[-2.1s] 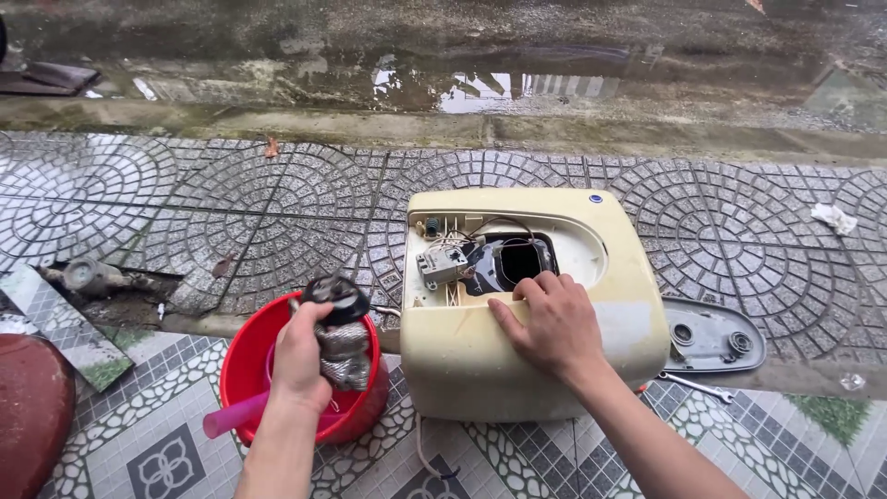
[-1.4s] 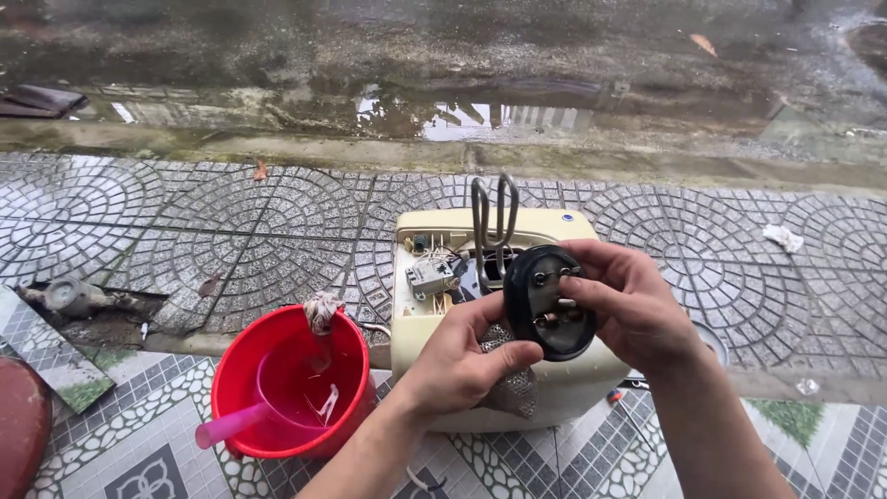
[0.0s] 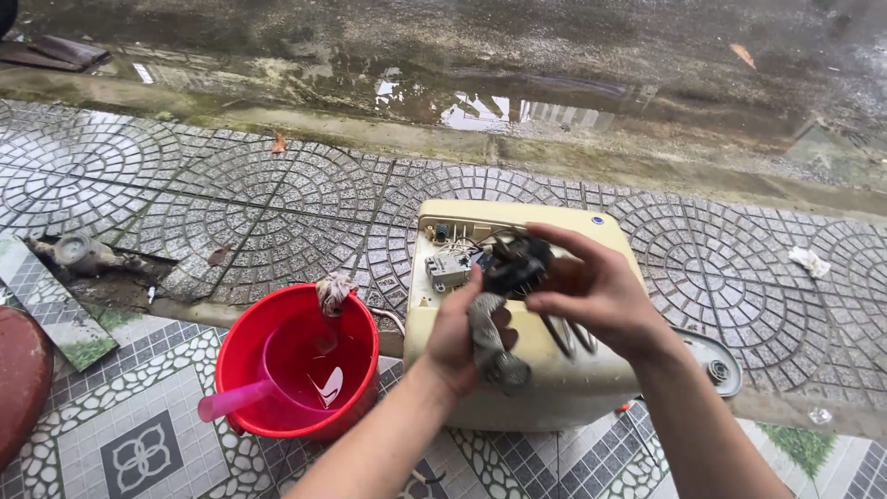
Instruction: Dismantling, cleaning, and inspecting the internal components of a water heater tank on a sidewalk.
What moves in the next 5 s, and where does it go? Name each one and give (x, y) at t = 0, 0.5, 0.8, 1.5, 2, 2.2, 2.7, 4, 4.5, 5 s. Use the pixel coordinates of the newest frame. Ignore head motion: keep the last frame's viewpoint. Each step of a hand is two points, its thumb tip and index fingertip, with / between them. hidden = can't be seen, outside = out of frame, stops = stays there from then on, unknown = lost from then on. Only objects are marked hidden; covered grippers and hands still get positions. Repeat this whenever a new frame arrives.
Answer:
heating element with black oval flange: (529, 277) (478, 260) (488, 264) (477, 248) (459, 229) (494, 237) (501, 226) (562, 214) (551, 208) (511, 223)
silver mesh scouring cloth: (492, 344) (452, 329) (455, 324) (460, 318) (450, 299) (450, 290) (451, 267) hidden hidden hidden
left hand: (479, 264)/(508, 279) (443, 256)/(474, 269) (452, 254)/(481, 263) (441, 253)/(479, 268) (476, 246)/(441, 211) (465, 243)/(441, 211) (454, 208)/(447, 189) (513, 285)/(523, 250) (461, 220)/(457, 222) (474, 217)/(469, 227)
right hand: (524, 314)/(527, 221) (467, 262)/(458, 223) (457, 232)/(456, 216) (440, 221)/(449, 223) (454, 221)/(462, 186) (521, 253)/(545, 207) (554, 254)/(571, 233) (546, 212)/(565, 235) (554, 237)/(572, 249) (498, 269)/(521, 266)

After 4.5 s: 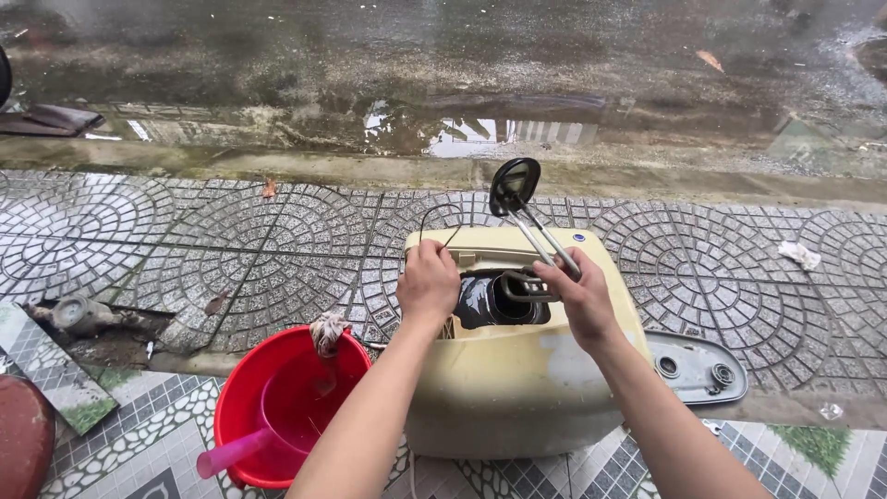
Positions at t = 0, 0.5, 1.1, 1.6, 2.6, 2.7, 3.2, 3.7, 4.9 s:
heating element with black oval flange: (529, 233) (494, 250) (499, 257) (515, 285) (526, 293) (526, 293) (525, 292) (520, 295) (520, 298)
silver mesh scouring cloth: hidden hidden hidden hidden (441, 215) (452, 241) (468, 309) hidden hidden
grey thermostat with wires: hidden hidden hidden (420, 290) (418, 249) (416, 252) (408, 269) (401, 286) (401, 286)
left hand: (444, 252)/(441, 254) (454, 250)/(450, 259) (474, 236)/(447, 241) (501, 307)/(487, 283) (444, 157)/(431, 173) (458, 184)/(448, 200) (470, 262)/(465, 282) (477, 286)/(467, 300) (474, 282)/(462, 296)
right hand: (533, 263)/(552, 272) (483, 298)/(506, 293) (509, 302)/(525, 300) (566, 276)/(594, 249) (591, 288)/(614, 263) (594, 288)/(617, 260) (525, 284)/(539, 274) (513, 289)/(530, 265) (515, 285)/(510, 269)

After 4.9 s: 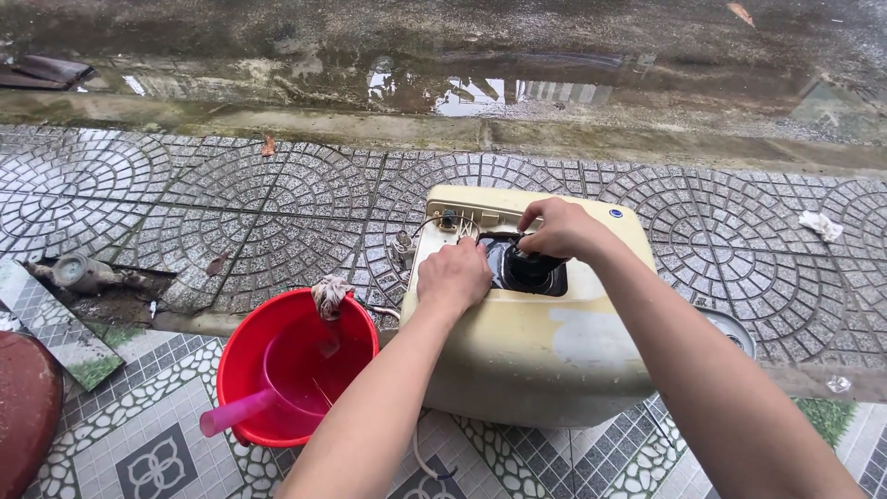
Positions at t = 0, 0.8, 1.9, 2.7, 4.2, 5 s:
left hand: (481, 245)/(467, 260) (479, 244)/(468, 258) (478, 244)/(467, 257) (474, 242)/(464, 257) (525, 256)/(513, 247) (526, 256)/(514, 240)
right hand: (524, 249)/(519, 232) (537, 260)/(534, 224) (535, 266)/(546, 242) (532, 262)/(544, 233) (540, 265)/(548, 246) (536, 264)/(530, 258)

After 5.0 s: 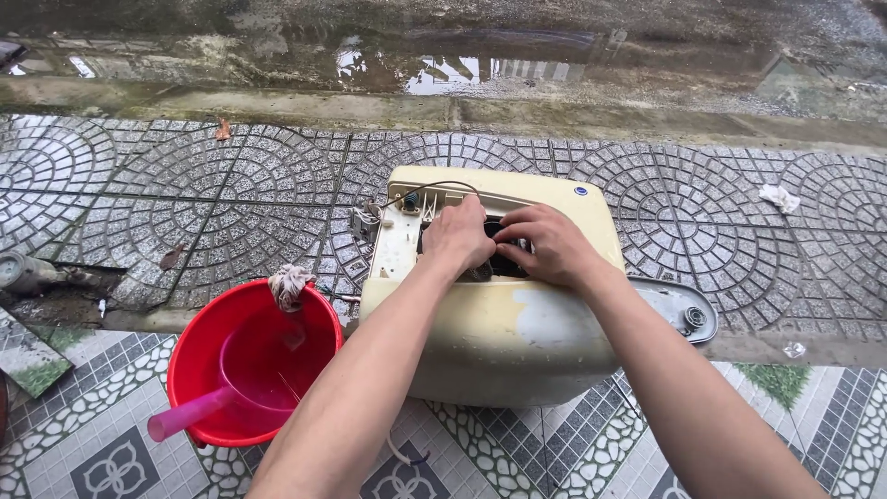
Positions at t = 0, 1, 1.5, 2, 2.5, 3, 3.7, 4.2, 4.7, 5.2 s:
silver mesh scouring cloth: (477, 270) hidden hidden hidden hidden hidden hidden hidden (481, 257) (477, 224)
left hand: (489, 239)/(477, 222) (494, 255)/(483, 233) (493, 257)/(484, 233) (487, 257)/(488, 236) (479, 253)/(490, 237) (481, 258)/(490, 235) (486, 247)/(490, 232) (494, 247)/(491, 229) (472, 216)/(465, 209) (480, 225)/(477, 214)
right hand: (501, 246)/(495, 240) (495, 259)/(507, 270) (495, 256)/(511, 256) (503, 256)/(506, 257) (520, 254)/(509, 242) (519, 260)/(508, 252) (505, 244)/(498, 237) stops

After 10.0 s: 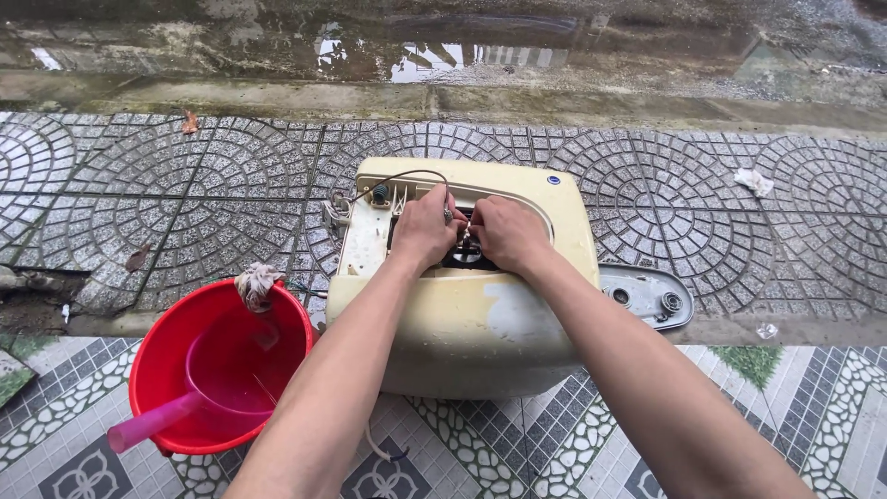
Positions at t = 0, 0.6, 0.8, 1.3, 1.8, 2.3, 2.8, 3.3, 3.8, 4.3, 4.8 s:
silver mesh scouring cloth: hidden hidden hidden hidden (431, 254) (405, 261) (382, 268) (382, 259) (382, 248) (364, 249) (388, 264)
grey thermostat with wires: (337, 211) (336, 209) (336, 195) (379, 203) (397, 218) (417, 234) (425, 229) (425, 204) (405, 189) (405, 231) (400, 231)
left hand: (457, 223)/(449, 217) (392, 157)/(401, 181) (425, 168)/(421, 179) (505, 315)/(486, 311) (404, 184)/(446, 197) (455, 336)/(394, 281) (433, 249)/(420, 193) (411, 232)/(426, 173) (430, 212)/(389, 184) (395, 194)/(376, 218) (395, 233)/(393, 220)

